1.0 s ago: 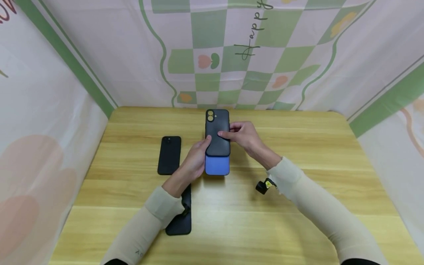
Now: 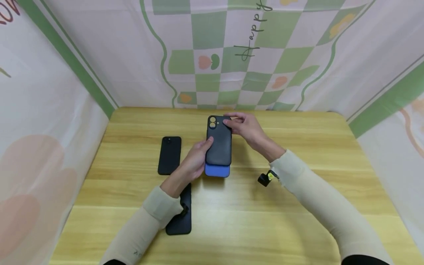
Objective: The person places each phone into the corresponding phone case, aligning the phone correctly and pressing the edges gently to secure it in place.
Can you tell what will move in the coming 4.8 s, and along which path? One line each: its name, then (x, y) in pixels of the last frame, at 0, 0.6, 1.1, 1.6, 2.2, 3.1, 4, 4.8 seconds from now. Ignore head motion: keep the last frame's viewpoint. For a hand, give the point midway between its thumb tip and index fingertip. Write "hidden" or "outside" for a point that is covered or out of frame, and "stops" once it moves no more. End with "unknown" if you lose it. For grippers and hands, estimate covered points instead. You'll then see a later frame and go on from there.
black phone case: (219, 141) (219, 143) (217, 150) (218, 152) (219, 154) (220, 157) (213, 147) (208, 137)
blue phone: (218, 154) (218, 155) (217, 153) (218, 153) (219, 154) (220, 157) (213, 147) (208, 137)
left hand: (224, 136) (226, 139) (225, 139) (226, 141) (228, 142) (230, 145) (221, 136) (213, 128)
right hand: (232, 119) (232, 123) (230, 129) (230, 132) (233, 131) (223, 131) (227, 129) (225, 143)

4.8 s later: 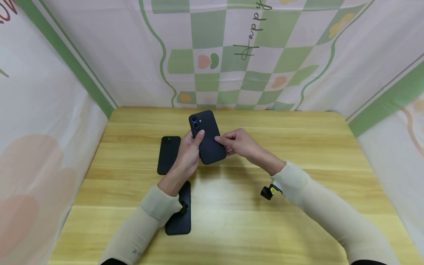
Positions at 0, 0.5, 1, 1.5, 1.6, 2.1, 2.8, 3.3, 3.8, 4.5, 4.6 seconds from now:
black phone case: (207, 137) (207, 136) (205, 135) (206, 135) (207, 135) (210, 139) (218, 146) (215, 137) stops
blue phone: (207, 137) (207, 136) (205, 135) (206, 135) (207, 135) (210, 139) (218, 146) (215, 137) stops
left hand: (213, 128) (212, 126) (210, 125) (212, 125) (212, 125) (214, 129) (217, 136) (212, 129) stops
right hand: (224, 142) (225, 145) (226, 150) (230, 150) (230, 150) (234, 153) (247, 146) (244, 148) stops

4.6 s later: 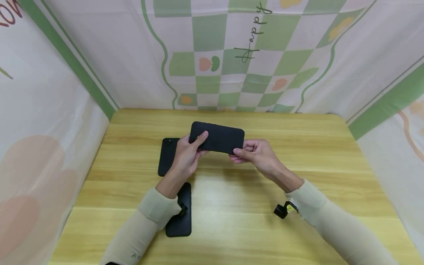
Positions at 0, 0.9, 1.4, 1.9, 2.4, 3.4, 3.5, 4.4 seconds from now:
black phone case: (217, 138) (215, 138) (217, 149) (215, 157) (215, 160) (216, 163) stops
blue phone: (217, 138) (215, 138) (217, 149) (215, 157) (215, 160) (216, 163) stops
left hand: (214, 131) (219, 137) (222, 145) (221, 150) (221, 151) (221, 153) (220, 153) (217, 150)
right hand: (242, 152) (240, 153) (239, 153) (233, 165) (231, 169) stops

